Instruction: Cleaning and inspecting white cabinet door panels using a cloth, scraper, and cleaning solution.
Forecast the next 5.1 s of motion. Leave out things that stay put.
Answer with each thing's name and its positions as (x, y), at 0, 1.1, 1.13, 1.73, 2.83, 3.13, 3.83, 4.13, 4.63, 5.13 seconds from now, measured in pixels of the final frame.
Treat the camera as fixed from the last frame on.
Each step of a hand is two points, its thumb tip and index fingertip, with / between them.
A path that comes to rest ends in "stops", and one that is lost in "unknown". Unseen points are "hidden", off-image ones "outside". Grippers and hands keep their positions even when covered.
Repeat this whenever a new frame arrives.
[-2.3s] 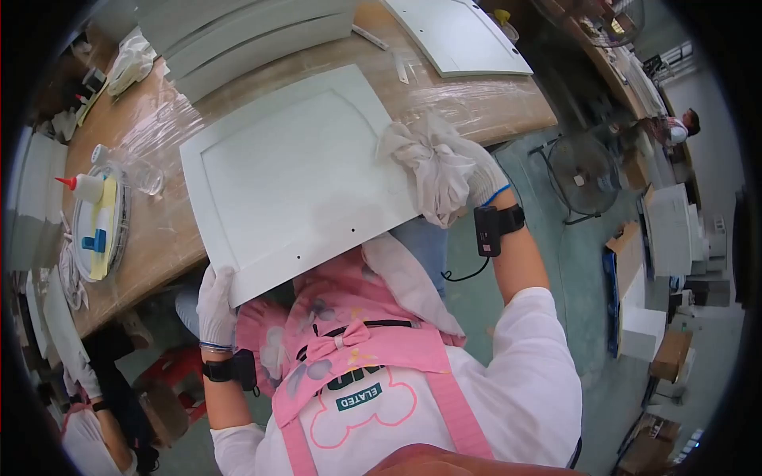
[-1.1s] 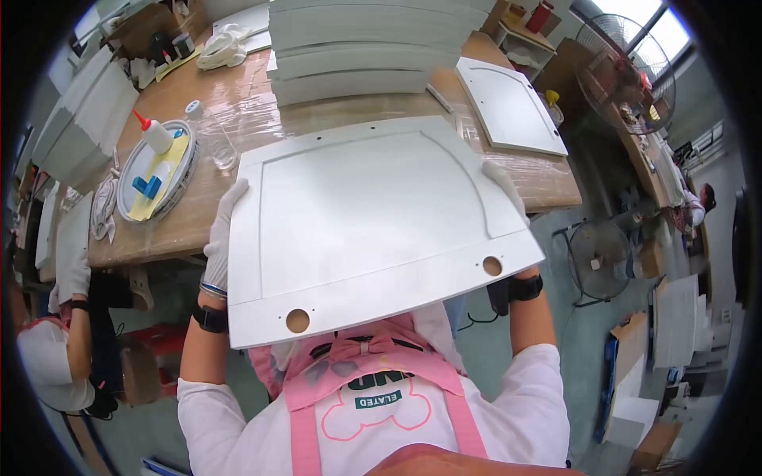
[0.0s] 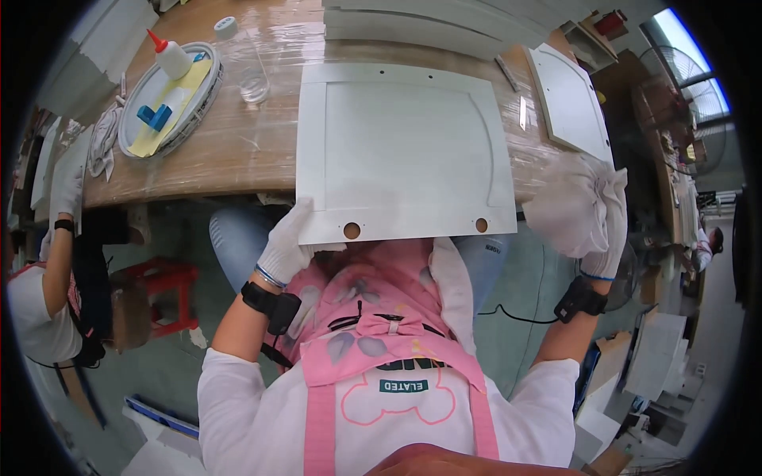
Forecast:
white cleaning cloth: (571, 208) (323, 163) (314, 171) (566, 215) (504, 214) (555, 169) (572, 170) stops
metal scraper blade: (523, 113) (523, 113) (523, 113) (523, 113) (523, 113) (523, 113) (510, 107) (530, 130) (506, 210) (527, 207)
left hand: (308, 204)/(326, 200) (271, 208)/(326, 203) (266, 210)/(318, 201) (294, 217)/(309, 211) (298, 215)/(314, 211) (289, 220)/(304, 212) (293, 222)/(306, 215) (296, 214)/(307, 211) (312, 207)/(324, 202) (311, 205)/(323, 201)
right hand: (592, 182)/(589, 166) (354, 179)/(357, 151) (333, 208)/(331, 179) (558, 218)/(561, 212) (480, 232)/(484, 234) (560, 169)/(565, 173) (508, 111)/(506, 108) (537, 149)/(536, 144) (503, 233)/(504, 218) (516, 228)/(520, 213)

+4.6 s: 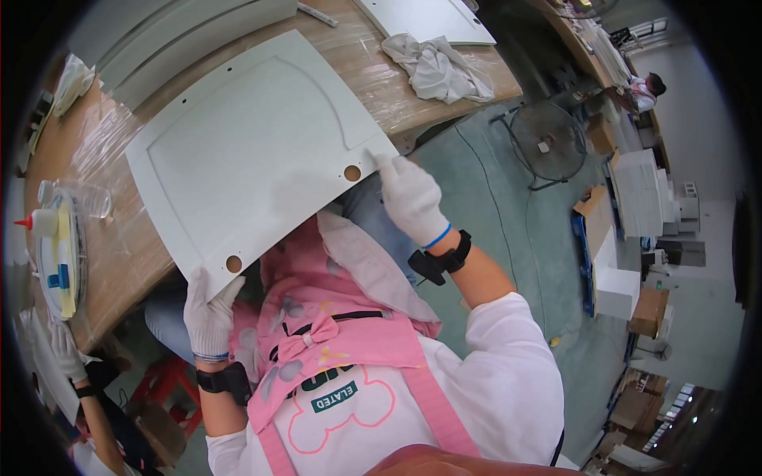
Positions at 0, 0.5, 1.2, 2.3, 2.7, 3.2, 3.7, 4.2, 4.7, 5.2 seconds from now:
white cabinet door panel: (256, 155) (257, 154) (254, 160) (249, 147) (249, 147) (249, 147) (249, 147) (249, 147) (253, 155) (240, 178)
metal scraper blade: (373, 156) (394, 138) (362, 148) hidden hidden hidden hidden (205, 262) (370, 118) (357, 90)
left hand: (196, 272)/(206, 258) (194, 270)/(205, 257) (191, 275)/(202, 259) (169, 316)/(207, 280) (168, 320)/(207, 282) (170, 322)/(211, 285) (170, 323)/(213, 283) (179, 300)/(195, 273) (200, 257)/(205, 245) (137, 276)/(136, 274)
right hand: (386, 179)/(378, 163) (398, 165)/(393, 147) (364, 182)/(359, 167) (269, 265)/(253, 241) (242, 296)/(226, 274) (224, 287)/(202, 274) (225, 275)/(203, 272) (236, 264)/(212, 262) (383, 128)/(384, 124) (365, 96)/(365, 97)

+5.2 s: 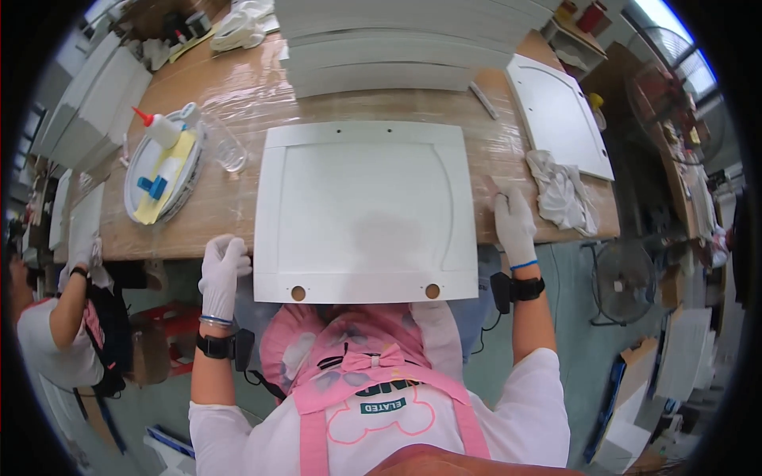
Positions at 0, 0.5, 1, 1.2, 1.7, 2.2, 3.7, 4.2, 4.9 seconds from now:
metal scraper blade: (492, 187) (485, 169) (486, 167) (486, 169) (486, 168) (486, 166) (448, 173) (449, 176) (450, 202)
clear plastic bottle with white cap: (217, 140) (223, 147) (383, 131) (393, 134) (403, 135) (410, 166) (241, 99) stops
left hand: (231, 240)/(229, 237) (230, 130)/(202, 116) (372, 140)/(385, 106) (382, 141)/(400, 112) (392, 140)/(411, 115) (402, 171)/(425, 144) (276, 168)/(254, 145) (268, 179)/(257, 154) (265, 176)/(256, 153)
right hand: (496, 195)/(495, 195) (494, 180)/(491, 174) (495, 178)/(490, 171) (495, 181)/(491, 171) (496, 180)/(492, 171) (495, 178)/(491, 171) (463, 176)/(454, 163) (462, 179)/(452, 167) (462, 201)/(448, 189)

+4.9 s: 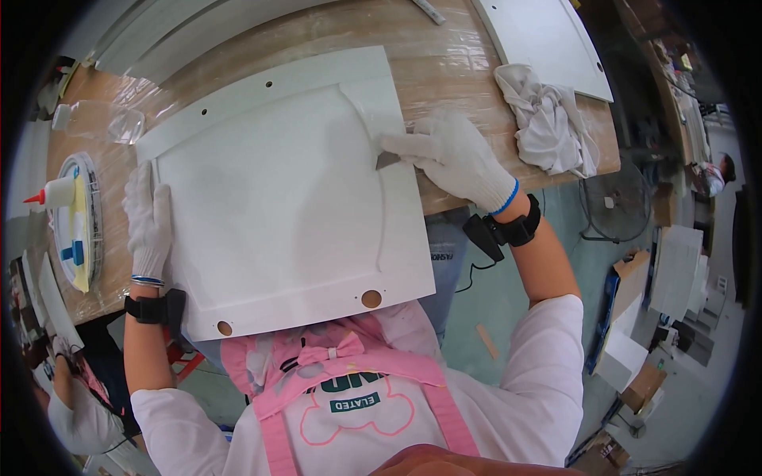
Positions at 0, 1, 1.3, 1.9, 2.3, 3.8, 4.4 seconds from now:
metal scraper blade: (388, 158) (421, 183) (421, 194) (422, 186) (420, 187) (367, 76) (365, 88)
right hand: (406, 153)/(383, 140) (444, 189)/(427, 172) (445, 193)/(426, 175) (446, 190)/(427, 172) (446, 186)/(426, 171) (383, 79)/(373, 67) (383, 88)/(373, 76)

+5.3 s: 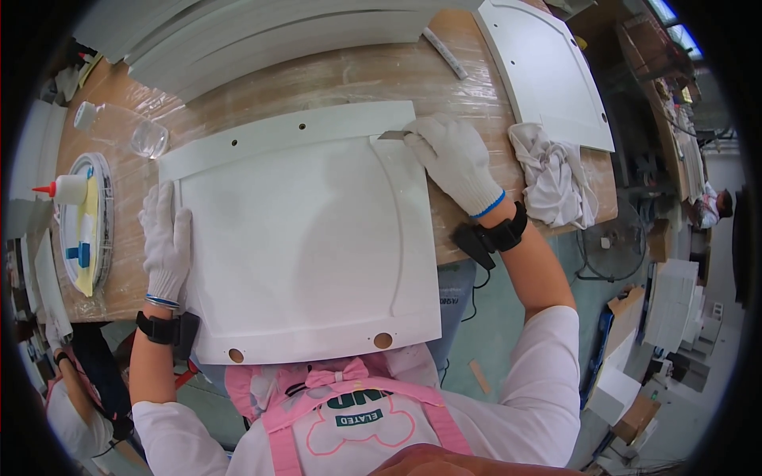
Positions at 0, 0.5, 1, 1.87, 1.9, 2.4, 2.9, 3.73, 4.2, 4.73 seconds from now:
white cleaning cloth: (552, 176) (552, 176) (546, 201) (412, 139) (408, 137) (411, 142) (383, 141) (312, 134) (446, 142) (435, 280)
metal scraper blade: (392, 134) (440, 105) (463, 108) stops
right hand: (408, 138)/(414, 134) (471, 105)/(471, 90) (539, 157)/(545, 145) (395, 144)/(404, 138) (394, 137)/(403, 132) (389, 121)/(400, 118) (365, 118)/(375, 118) (267, 125)/(277, 117) (426, 104)/(439, 99) (413, 294)/(383, 279)

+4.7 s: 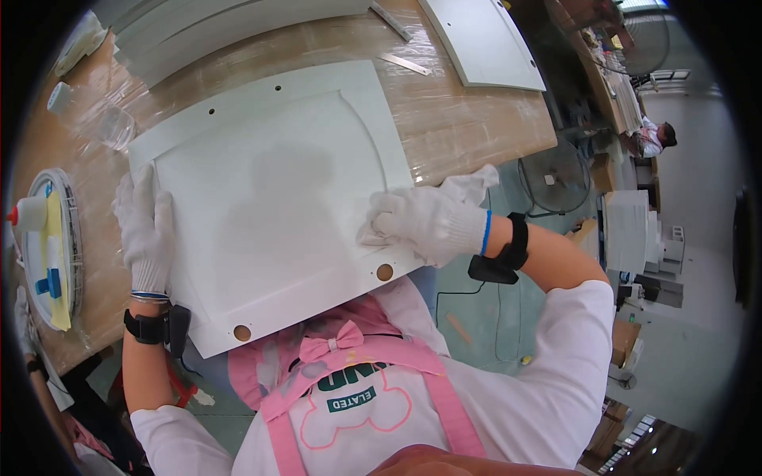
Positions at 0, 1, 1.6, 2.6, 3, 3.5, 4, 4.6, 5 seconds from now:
white cabinet door panel: (274, 205) (274, 205) (278, 185) stops
white cleaning cloth: (417, 208) (429, 208) (189, 270) (222, 153) (219, 162) (223, 160) (184, 225) (152, 206) (141, 186)
left hand: (159, 195)/(146, 164) (158, 240)/(140, 213) (218, 326)/(193, 291) (219, 330)/(200, 296) stops
right hand: (400, 225)/(371, 217) (446, 138)/(452, 89) (174, 254)/(146, 266) (219, 88)/(222, 66) (188, 107)/(193, 90) (195, 105)/(197, 89) (187, 242)/(164, 192) (152, 198)/(146, 189) (141, 174)/(136, 165)

